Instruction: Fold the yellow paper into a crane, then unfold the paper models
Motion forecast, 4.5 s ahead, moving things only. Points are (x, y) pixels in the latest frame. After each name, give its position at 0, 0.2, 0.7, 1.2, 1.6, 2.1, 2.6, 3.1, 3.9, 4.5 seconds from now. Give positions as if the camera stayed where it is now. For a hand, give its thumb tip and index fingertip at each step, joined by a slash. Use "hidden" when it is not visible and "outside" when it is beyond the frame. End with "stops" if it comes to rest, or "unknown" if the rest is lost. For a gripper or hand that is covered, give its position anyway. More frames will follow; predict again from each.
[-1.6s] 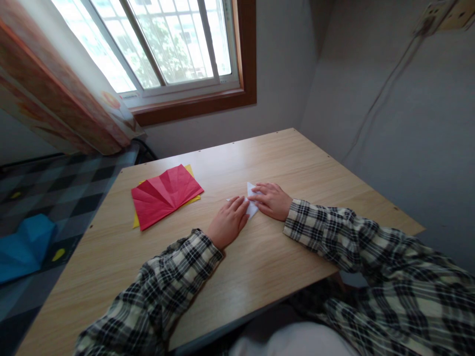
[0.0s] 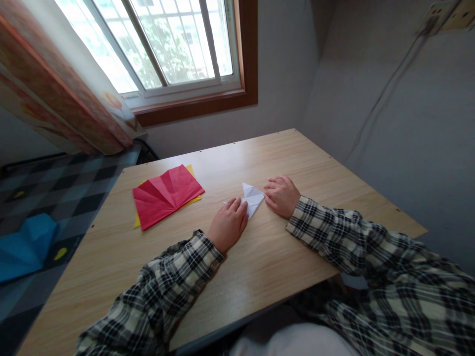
right hand: (264, 196)/(263, 198) (266, 194)/(264, 195) (258, 202)/(258, 203) (261, 197)/(258, 188) (262, 199)/(259, 189) (263, 199)/(258, 196) (260, 202)/(256, 201) (258, 209)/(253, 206) stops

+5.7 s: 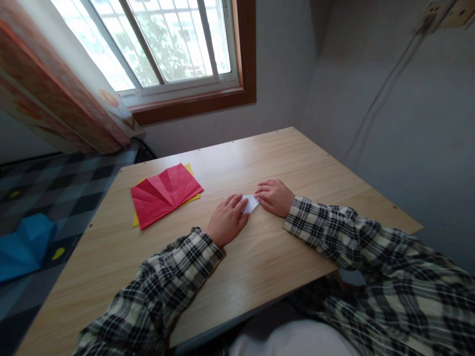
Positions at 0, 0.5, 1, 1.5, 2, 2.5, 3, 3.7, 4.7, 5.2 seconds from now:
white folded paper model: (249, 204) (249, 204) (249, 204) (249, 204) (249, 204) (249, 204) (249, 204) (249, 204) (252, 205) (252, 189)
right hand: (257, 199)/(254, 200) (258, 197)/(259, 200) (260, 195)/(261, 198) (262, 193)/(264, 198) (263, 192)/(265, 197) (263, 193)/(266, 197) (263, 192)/(266, 196) (257, 200)/(258, 198) (256, 201)/(253, 199) (258, 196)/(258, 194)

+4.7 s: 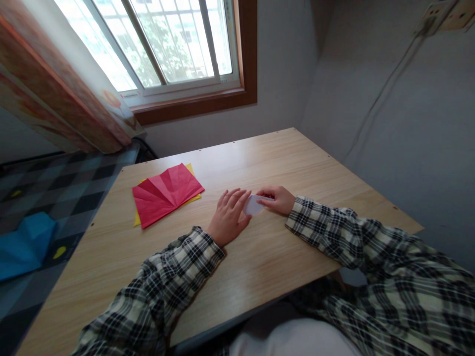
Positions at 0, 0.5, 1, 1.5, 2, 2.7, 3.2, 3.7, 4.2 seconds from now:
white folded paper model: (253, 205) (253, 188) (248, 198) (252, 210) (251, 212) (249, 209) (250, 210) (249, 209) (250, 206)
left hand: (248, 215)/(252, 192) (246, 208)/(247, 206) (249, 209)/(247, 212) (252, 213)/(250, 218) (251, 211)/(251, 217) (249, 209)/(254, 212) (248, 210)/(251, 214) (247, 209)/(248, 216) (243, 207)/(244, 214)
right hand: (257, 201)/(254, 199) (259, 195)/(259, 193) (250, 213)/(253, 212) (251, 215)/(252, 215) (250, 216)/(253, 217) (251, 215)/(255, 216) (252, 214)/(255, 216) (254, 212)/(257, 213) (257, 206)/(258, 207)

